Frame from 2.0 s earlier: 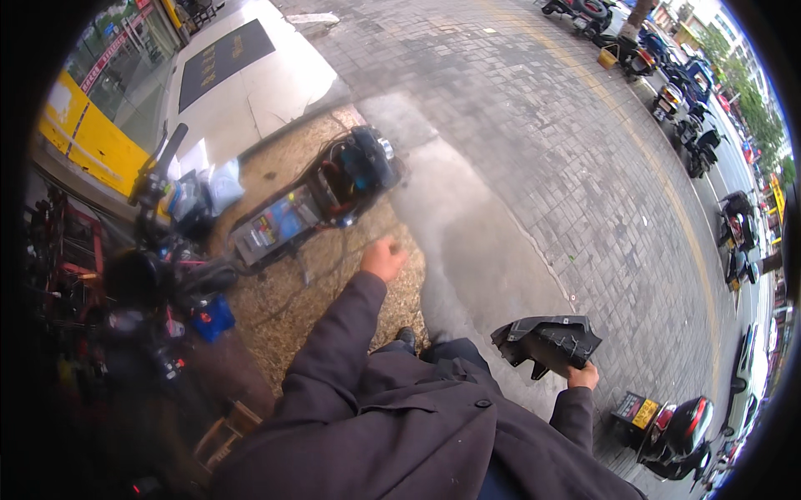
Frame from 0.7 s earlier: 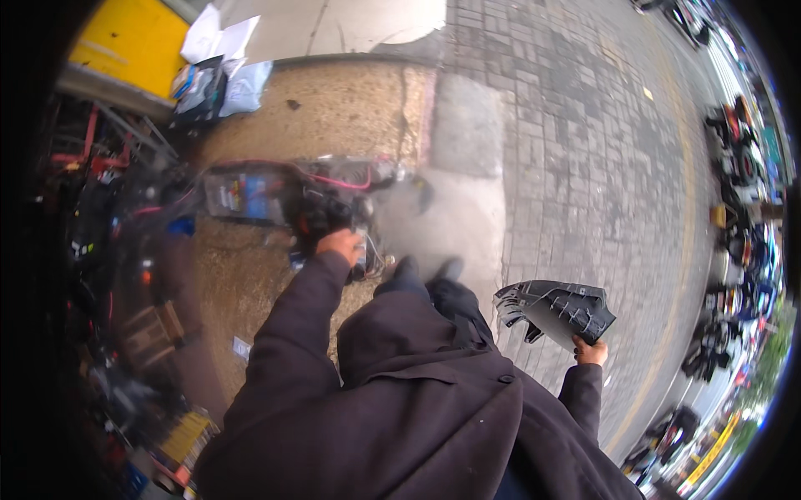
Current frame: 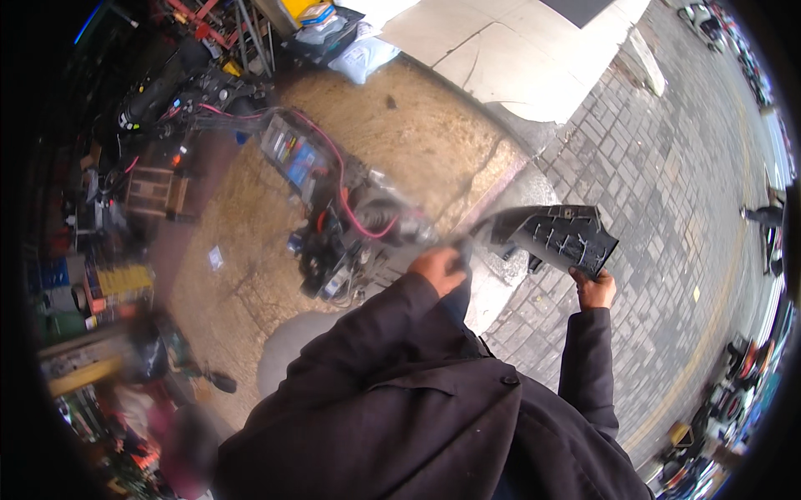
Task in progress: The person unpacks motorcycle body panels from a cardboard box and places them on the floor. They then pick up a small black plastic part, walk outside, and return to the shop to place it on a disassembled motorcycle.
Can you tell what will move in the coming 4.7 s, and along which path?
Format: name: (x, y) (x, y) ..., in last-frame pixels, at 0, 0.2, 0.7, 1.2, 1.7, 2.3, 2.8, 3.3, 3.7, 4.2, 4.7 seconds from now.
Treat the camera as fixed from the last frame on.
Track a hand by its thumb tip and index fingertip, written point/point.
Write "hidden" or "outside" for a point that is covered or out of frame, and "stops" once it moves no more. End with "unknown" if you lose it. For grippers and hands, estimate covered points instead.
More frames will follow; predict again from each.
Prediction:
black plastic body panel: (554, 237) (547, 184) (495, 94) (454, 51) (398, 9) (330, 9) (292, 13) (261, 31) (257, 35) (272, 29) (308, 40)
left hand: (462, 274)/(454, 254) (492, 229)/(478, 206) (516, 134)/(488, 115) (403, 66)/(377, 74) (216, 83)/(203, 96) (374, 21)/(353, 35) (341, 9)/(313, 24) (307, 26)/(282, 37) (300, 27)/(277, 38) (308, 26)/(292, 35) (322, 40)/(319, 46)
right hand: (574, 272)/(581, 267) (580, 214)/(586, 218) (537, 103)/(540, 109) (476, 40)/(484, 48) outside/(421, 1) outside outside (264, 13)/(268, 13) (259, 17)/(264, 18) (267, 16)/(273, 16) (324, 17)/(322, 22)

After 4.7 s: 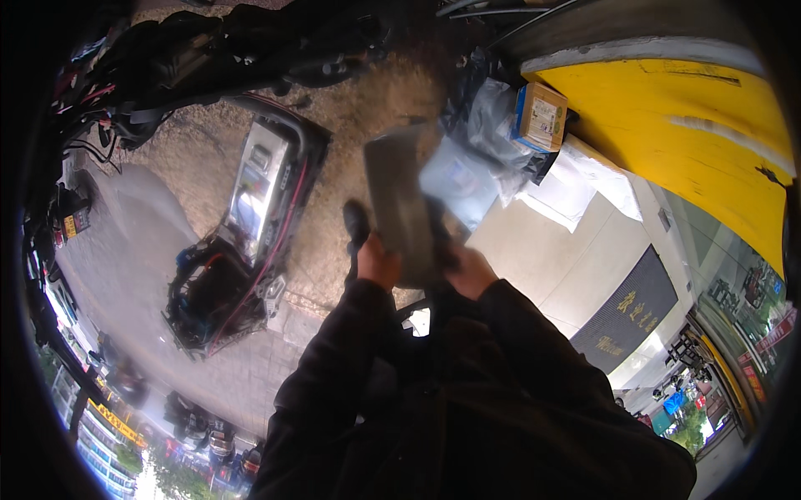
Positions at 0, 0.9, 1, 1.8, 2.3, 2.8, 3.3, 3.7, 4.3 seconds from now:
black plastic body panel: (407, 206) (391, 208) (390, 213) (355, 230) (358, 226) (296, 293) (277, 320) hidden hidden
left hand: (392, 252)/(390, 234) (390, 250)/(388, 237) (390, 252)/(388, 239) (358, 249)/(354, 243) (237, 325)/(240, 315) (265, 379)/(265, 367) outside outside outside
right hand: (437, 264)/(437, 245) (448, 279)/(449, 255) (447, 282)/(448, 252) (424, 271)/(416, 240) (408, 243)/(403, 218) (334, 305)/(324, 284) (286, 334)/(270, 304) unknown

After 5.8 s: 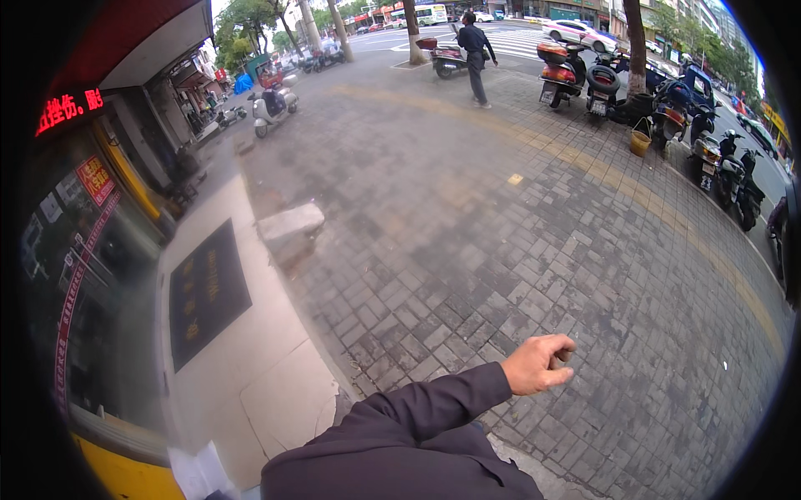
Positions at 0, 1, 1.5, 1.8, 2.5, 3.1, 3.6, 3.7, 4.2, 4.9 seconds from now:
left hand: (566, 373)/(570, 351) (691, 481)/(696, 468) unknown

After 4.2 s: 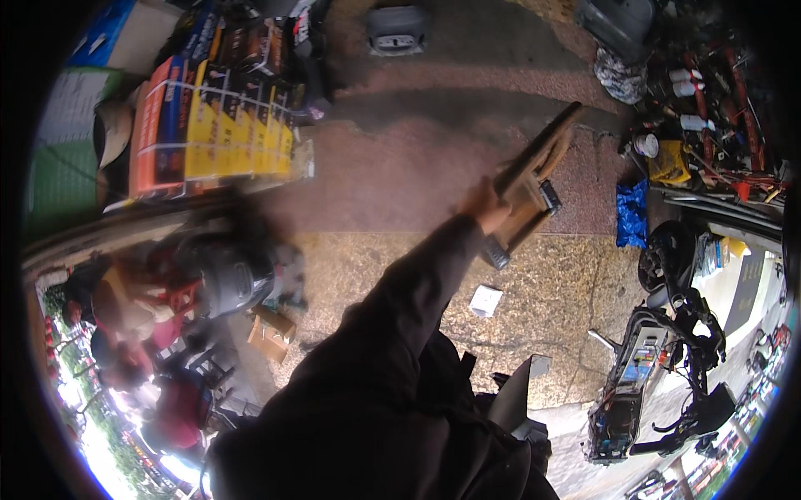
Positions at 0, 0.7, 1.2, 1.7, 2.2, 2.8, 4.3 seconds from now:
black plastic body panel: (518, 400) (517, 383) (476, 323) (420, 241) (364, 169) (401, 212) (401, 212)
small wooden chair: (528, 187) (299, 176) (276, 193) (262, 194) stops
left hand: (507, 204)/(488, 190) (251, 219)/(242, 213) (223, 221)/(214, 218) (329, 290)/(329, 277) (267, 304)/(263, 306) (372, 294)/(376, 281) (633, 393)/(645, 379)
right hand: (519, 435)/(533, 436) (505, 421)/(523, 419) (462, 374)/(482, 375) (393, 262)/(416, 262) (335, 204)/(348, 195) (440, 369)/(450, 368) (563, 453)/(558, 451)

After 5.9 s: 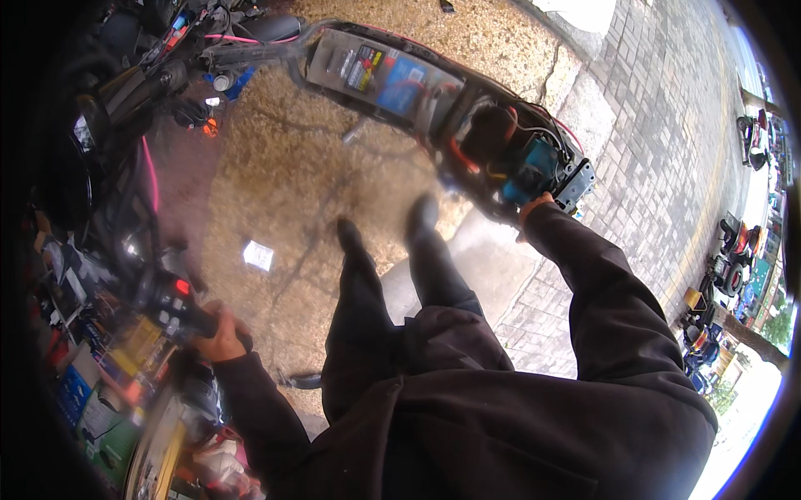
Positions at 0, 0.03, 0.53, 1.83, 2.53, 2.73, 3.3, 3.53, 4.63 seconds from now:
disassembled electric motorcycle: (388, 85) (388, 84) (390, 82) (384, 89) (391, 77) (396, 81) (379, 83) (375, 79) (368, 79)
left hand: (225, 309)/(216, 301) (224, 309)/(215, 302) (224, 317)/(216, 309) (211, 353)/(205, 343) (123, 316)/(115, 295) (91, 259)/(89, 240) (99, 254)/(100, 235) (104, 249)/(103, 233) (79, 239)/(68, 207)
right hand: (520, 243)/(530, 223) (520, 243)/(530, 224) (466, 201)/(481, 188) (456, 176)/(472, 178) (452, 176)/(470, 180) (440, 179)/(457, 188) (408, 196)/(420, 204) (411, 196)/(425, 195) (500, 241)/(538, 274)

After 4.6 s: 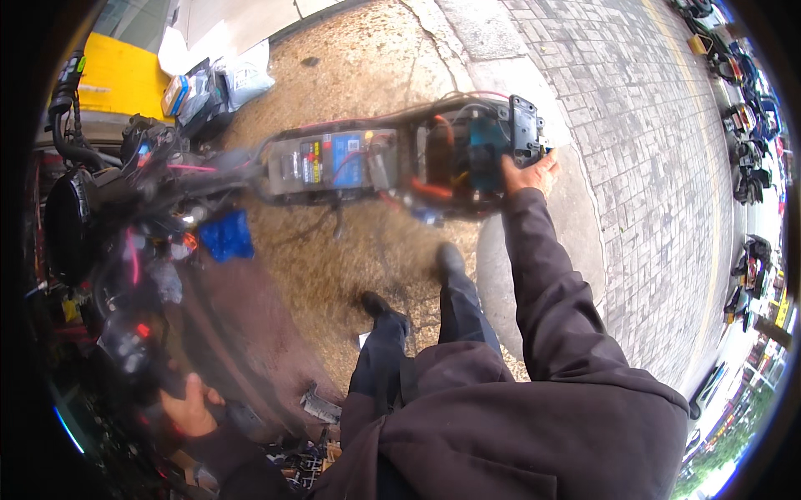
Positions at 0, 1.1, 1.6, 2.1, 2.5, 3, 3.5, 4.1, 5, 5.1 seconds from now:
disassembled electric motorcycle: (335, 162) (294, 179) (274, 182) (287, 179) (300, 175) (329, 173) (345, 171) (339, 180) stops
left hand: (185, 373)/(167, 360) (97, 364)/(81, 353) (88, 355)/(68, 329) (114, 363)/(98, 340) (122, 362)/(107, 342) (162, 374)/(147, 360) (180, 380)/(166, 373) (224, 379)/(203, 374) (237, 401)/(215, 395) (238, 402)/(217, 394)
right hand: (507, 158)/(557, 150) (536, 154)/(582, 144) (546, 158)/(586, 140) (547, 152)/(585, 132) (550, 149)/(583, 125) (535, 151)/(566, 122) (533, 151)/(566, 122) (525, 153)/(554, 117) (544, 162)/(574, 127) (544, 161)/(573, 126)

